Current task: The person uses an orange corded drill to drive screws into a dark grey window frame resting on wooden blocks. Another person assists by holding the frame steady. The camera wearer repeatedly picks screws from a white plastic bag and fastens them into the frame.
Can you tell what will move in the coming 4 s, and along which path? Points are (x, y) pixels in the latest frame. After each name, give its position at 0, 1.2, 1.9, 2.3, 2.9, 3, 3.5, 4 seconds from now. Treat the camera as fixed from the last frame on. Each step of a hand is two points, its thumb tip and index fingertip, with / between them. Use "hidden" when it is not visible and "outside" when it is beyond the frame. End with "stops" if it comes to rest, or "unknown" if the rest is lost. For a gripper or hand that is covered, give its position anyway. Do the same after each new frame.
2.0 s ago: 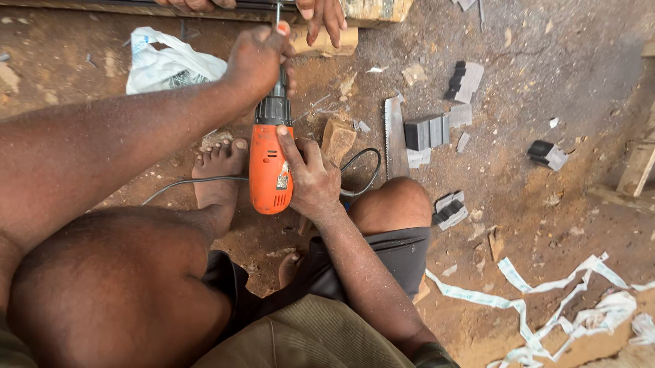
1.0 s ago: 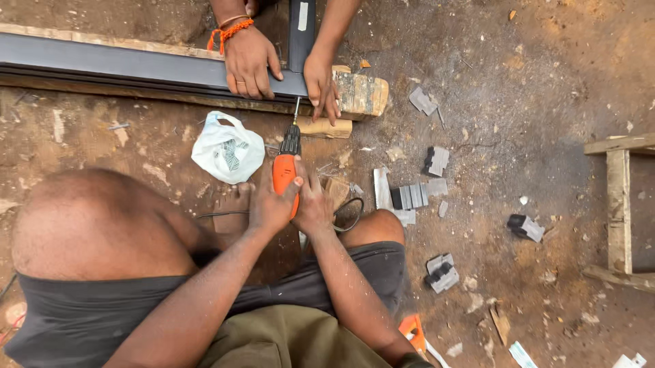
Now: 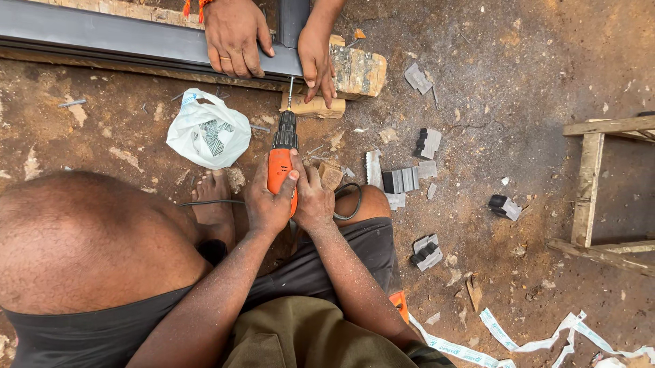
orange corded drill: (283, 164) (292, 152) (297, 146) (298, 140) (298, 135) (296, 141) (285, 159) (276, 197)
long silver screw: (291, 87) (300, 82) (300, 84) (304, 77) (304, 68) (300, 72) (296, 90) hidden
left hand: (296, 175)/(271, 155) (303, 156)/(280, 136) (308, 148)/(281, 131) (309, 146)/(280, 133) (303, 142)/(284, 130) (301, 147)/(287, 135) (285, 168)/(276, 152) (290, 184)/(280, 178)
right hand: (286, 188)/(296, 151) (295, 173)/(301, 140) (301, 165)/(301, 136) (303, 157)/(304, 124) (305, 153)/(300, 125) (306, 161)/(298, 132) (300, 186)/(297, 148) (300, 219)/(301, 171)

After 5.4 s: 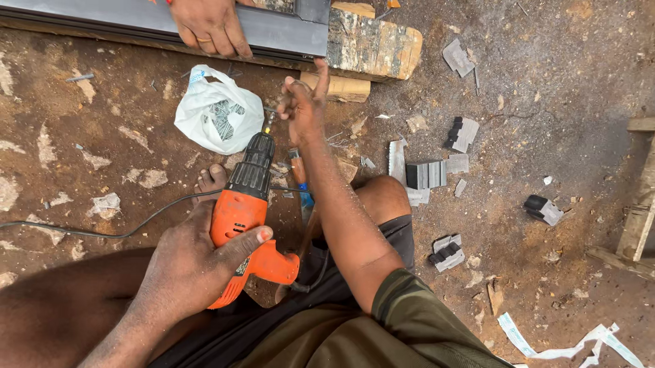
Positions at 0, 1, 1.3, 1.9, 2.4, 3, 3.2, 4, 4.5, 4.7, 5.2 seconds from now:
orange corded drill: (241, 217) (248, 197) (248, 201) (251, 203) (250, 196) (284, 167) (284, 160) (290, 148) stops
left hand: (268, 232)/(232, 221) (273, 221)/(241, 206) (278, 214)/(244, 207) (275, 217)/(241, 208) (275, 203)/(246, 198) (308, 171)/(281, 166) (302, 163)/(279, 159) (310, 151)/(289, 148) (310, 151)/(292, 146) (310, 150)/(292, 145) (313, 149)/(288, 140)
right hand: (288, 82)/(319, 59) (283, 133)/(288, 102) (279, 109)/(312, 62) (280, 112)/(286, 78) (263, 253)/(281, 189) (271, 203)/(311, 145) (276, 192)/(312, 139) (292, 166)/(315, 128) (290, 167)/(314, 128) stops

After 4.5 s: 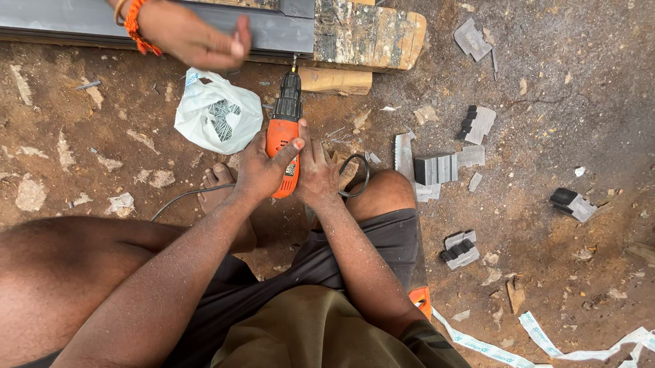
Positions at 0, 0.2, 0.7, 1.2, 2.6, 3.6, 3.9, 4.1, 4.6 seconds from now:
orange corded drill: (283, 139) (283, 139) (288, 139) (290, 136) (287, 136) (285, 139) (289, 180) (319, 190) (345, 180)
left hand: (300, 143)/(287, 139) (300, 143)/(287, 137) (305, 141)/(283, 133) (308, 140)/(285, 135) (300, 137)/(279, 123) (287, 142)/(288, 141) (251, 158)/(249, 160) (217, 145)/(220, 145) (220, 145)/(214, 135)
right hand: (288, 160)/(308, 120) (288, 160)/(308, 121) (285, 159)/(312, 122) (283, 158)/(315, 122) (294, 154)/(307, 120) (302, 158)/(297, 114) (298, 210)/(307, 159) (307, 219)/(317, 189) (333, 206)/(330, 183)

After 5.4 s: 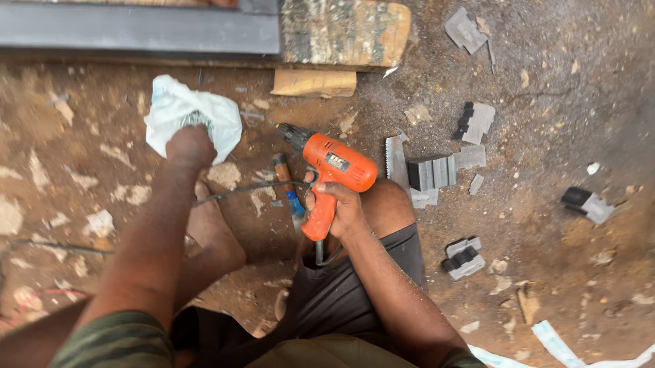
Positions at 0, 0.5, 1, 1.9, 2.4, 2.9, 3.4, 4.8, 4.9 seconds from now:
orange corded drill: (333, 163) (327, 152) (335, 149) (326, 171) (292, 186) (276, 197) (279, 193) (280, 185) (281, 183)
long silver screw: hidden hidden (195, 115) (238, 117) (229, 105) (256, 92) (278, 96) stops
left hand: (205, 149)/(202, 140) (205, 147)/(200, 137) (197, 113)/(193, 116) (246, 121)/(247, 115) (241, 114)/(243, 115) (264, 108)/(273, 115) (278, 103)/(288, 114) stops
right hand: (320, 187)/(314, 170) (317, 176)/(310, 158) (322, 170)/(314, 152) (312, 202)/(308, 179) (286, 216)/(284, 178) (290, 209)/(280, 175) (298, 205)/(286, 173) (300, 195)/(282, 168) (301, 194)/(282, 167)

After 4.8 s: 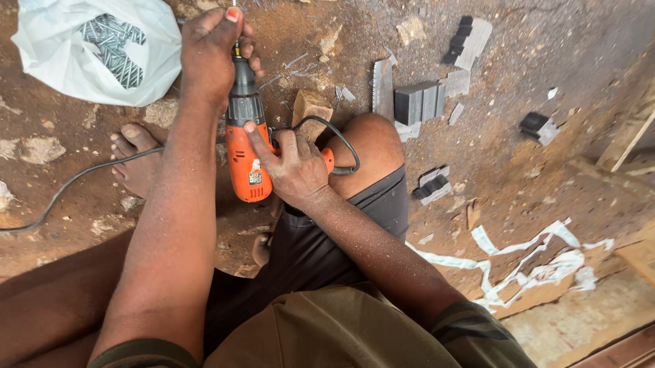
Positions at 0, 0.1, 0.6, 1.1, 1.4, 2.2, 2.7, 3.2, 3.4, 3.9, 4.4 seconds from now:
orange corded drill: (247, 145) (247, 141) (248, 137) (246, 138) (246, 137) (246, 142) (245, 147) (237, 131) (240, 136) (245, 130) (248, 129)
long silver screw: (234, 4) (232, 1) outside hidden hidden hidden (229, 11) outside outside outside (223, 7)
left hand: (235, 9)/(246, 31) (234, 8)/(245, 28) (226, 1)/(234, 26) outside/(242, 27) outside/(241, 24) (235, 14)/(237, 26) (210, 71)/(225, 77) (232, 150)/(236, 142) (235, 144)/(234, 137) (239, 145)/(236, 135) (243, 138)/(238, 127)
right hand: (273, 154)/(249, 123) (274, 152)/(249, 122) (270, 144)/(244, 119) (271, 147)/(246, 119) (272, 146)/(246, 117) (271, 148)/(243, 122) (276, 158)/(240, 125) (262, 166)/(244, 124) (264, 161)/(243, 121) (266, 149)/(246, 112) (262, 141)/(247, 106)

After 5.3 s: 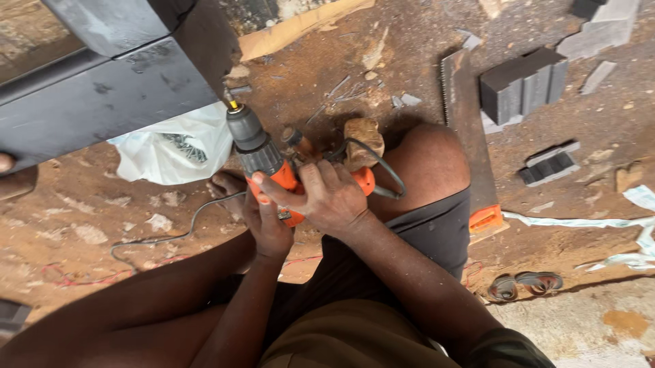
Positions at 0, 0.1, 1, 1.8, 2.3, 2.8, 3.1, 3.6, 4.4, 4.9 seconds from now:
orange corded drill: (272, 180) (268, 175) (265, 170) (267, 160) (278, 228) (384, 196) (376, 198) (366, 161) (354, 168) (372, 241)
long silver screw: hidden hidden hidden hidden hidden hidden hidden hidden (90, 208) outside
left hand: (260, 195)/(273, 168) (259, 193)/(273, 168) (254, 190)/(274, 172) (246, 166)/(266, 135) (222, 190)/(254, 165) (149, 150)/(149, 137) (166, 126)/(158, 114) (159, 122)/(142, 119) (90, 220)/(70, 198) outside/(26, 354)
right hand: (286, 183)/(254, 176) (285, 183)/(253, 175) (281, 176)/(245, 171) (293, 176)/(250, 162) (298, 239)/(291, 223) (379, 224)/(359, 184) (367, 230)/(345, 186) (358, 202)/(335, 166) (350, 212)/(327, 177) (362, 270)/(341, 228)

